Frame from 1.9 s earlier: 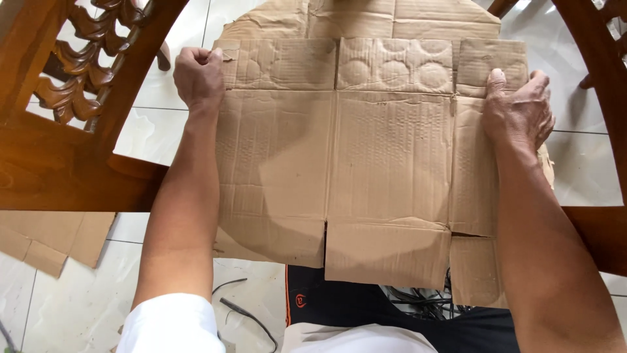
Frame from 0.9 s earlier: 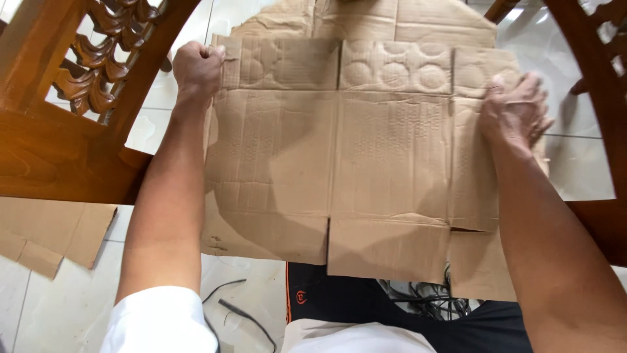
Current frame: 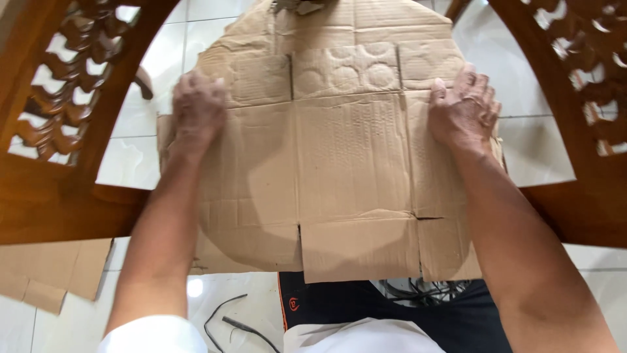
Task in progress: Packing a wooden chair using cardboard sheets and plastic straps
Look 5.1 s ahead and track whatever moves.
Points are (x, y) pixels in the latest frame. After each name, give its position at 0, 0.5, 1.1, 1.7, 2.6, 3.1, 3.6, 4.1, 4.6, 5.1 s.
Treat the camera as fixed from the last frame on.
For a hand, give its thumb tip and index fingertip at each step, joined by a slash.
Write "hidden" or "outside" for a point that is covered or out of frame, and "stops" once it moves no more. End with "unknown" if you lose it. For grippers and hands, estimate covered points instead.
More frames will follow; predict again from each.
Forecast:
flattened cardboard box sheet: (331, 162) (330, 164) (321, 161) (345, 163) (323, 162) (332, 162) (329, 157) stops
left hand: (216, 81)/(203, 87) (271, 56)/(241, 34) (255, 58)/(238, 53) (403, 239)/(422, 183) (400, 261)/(409, 199) (394, 201)/(410, 185) (387, 221)/(403, 191) (268, 227)/(275, 187) (272, 231)/(272, 186) (282, 245)/(272, 184)
right hand: (439, 83)/(472, 68) (404, 63)/(434, 33) (392, 119)/(408, 89) (417, 224)/(428, 182) (481, 272)/(475, 282) (472, 262)/(486, 240) (427, 234)/(423, 184) (432, 235)/(421, 187) (387, 246)/(395, 184) (389, 236)/(389, 186)

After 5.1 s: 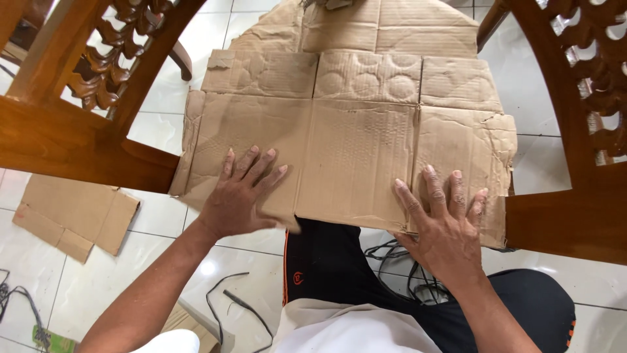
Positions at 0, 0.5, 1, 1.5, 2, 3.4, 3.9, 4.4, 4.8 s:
long black plastic strap: (407, 270) (407, 270) (407, 270) (407, 270) (407, 270) (436, 279) (431, 271) (458, 284) (460, 282)
left hand: (287, 226)/(285, 168) (313, 222)/(313, 167) (267, 94)/(229, 74) (265, 80)/(227, 66) (311, 131)/(306, 96) (337, 237)/(356, 185) (423, 246)/(456, 200) (420, 237)/(457, 199) (418, 234)/(458, 199)
right hand: (391, 234)/(398, 183) (390, 232)/(397, 183) (389, 235)/(398, 184) (393, 235)/(402, 185) (395, 233)/(400, 181) (497, 265)/(489, 246) (445, 277)/(437, 269) (582, 301)/(563, 308) (594, 295)/(576, 299)

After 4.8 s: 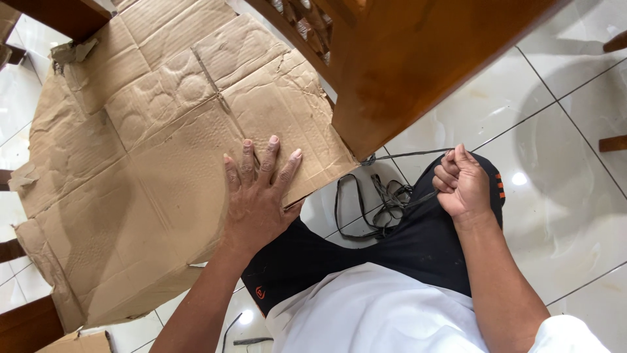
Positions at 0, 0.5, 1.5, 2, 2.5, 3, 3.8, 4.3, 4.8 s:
flattened cardboard box sheet: (171, 181) (174, 181) (177, 174) (255, 63) stops
long black plastic strap: (384, 201) (381, 199) (335, 177) (322, 172) (362, 185) (393, 159) outside outside outside
left hand: (301, 202)/(301, 154) (301, 203)/(302, 154) (297, 197)/(290, 147) (307, 247)/(285, 205) outside unknown
right hand: (463, 144)/(452, 157) (432, 116)/(429, 123) outside outside outside outside outside outside outside/(332, 9)

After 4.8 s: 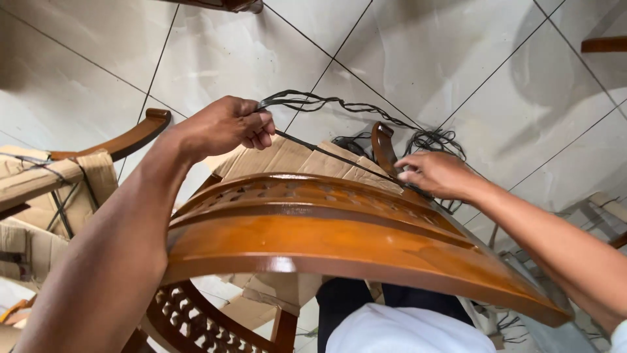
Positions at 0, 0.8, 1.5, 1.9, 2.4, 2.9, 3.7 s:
long black plastic strap: (353, 123) (275, 142) (255, 133) (251, 137) (243, 147) (229, 139) (210, 169)
left hand: (268, 116)/(270, 134) (212, 132)/(222, 137) (195, 135)/(205, 142) (198, 144)/(207, 151) (196, 157)/(204, 163) (187, 154)/(195, 164) (195, 184)/(202, 186)
right hand: (404, 174)/(397, 166) (352, 149)/(355, 149) (329, 143)/(329, 143) (303, 130)/(300, 126) (278, 154)/(270, 143) (172, 6)/outside (244, 157)/(243, 147)

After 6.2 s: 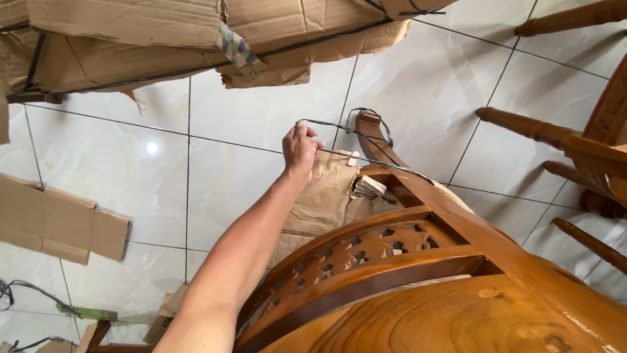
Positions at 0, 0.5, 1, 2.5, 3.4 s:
long black plastic strap: (353, 152) (358, 161) (365, 159) (340, 143) (353, 147)
left hand: (301, 125)/(314, 136) (319, 125)/(329, 141) (336, 127)/(336, 136) (298, 107)/(317, 120) (354, 111)/(327, 73)

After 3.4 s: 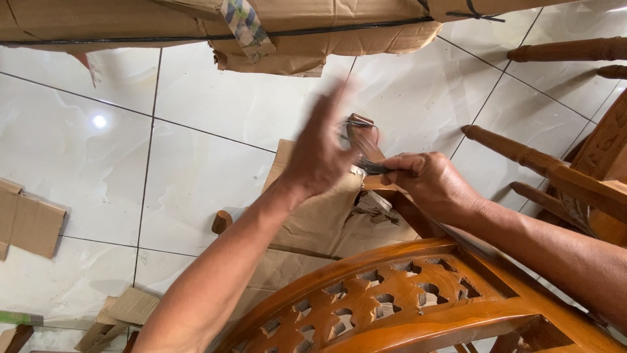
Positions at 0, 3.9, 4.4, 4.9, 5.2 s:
long black plastic strap: (364, 162) (185, 240) (168, 235) (193, 260) (203, 245)
left hand: (384, 126)/(350, 75) (149, 258)/(153, 262) (137, 243)/(142, 248) (170, 289)/(175, 292) (181, 310)/(186, 312)

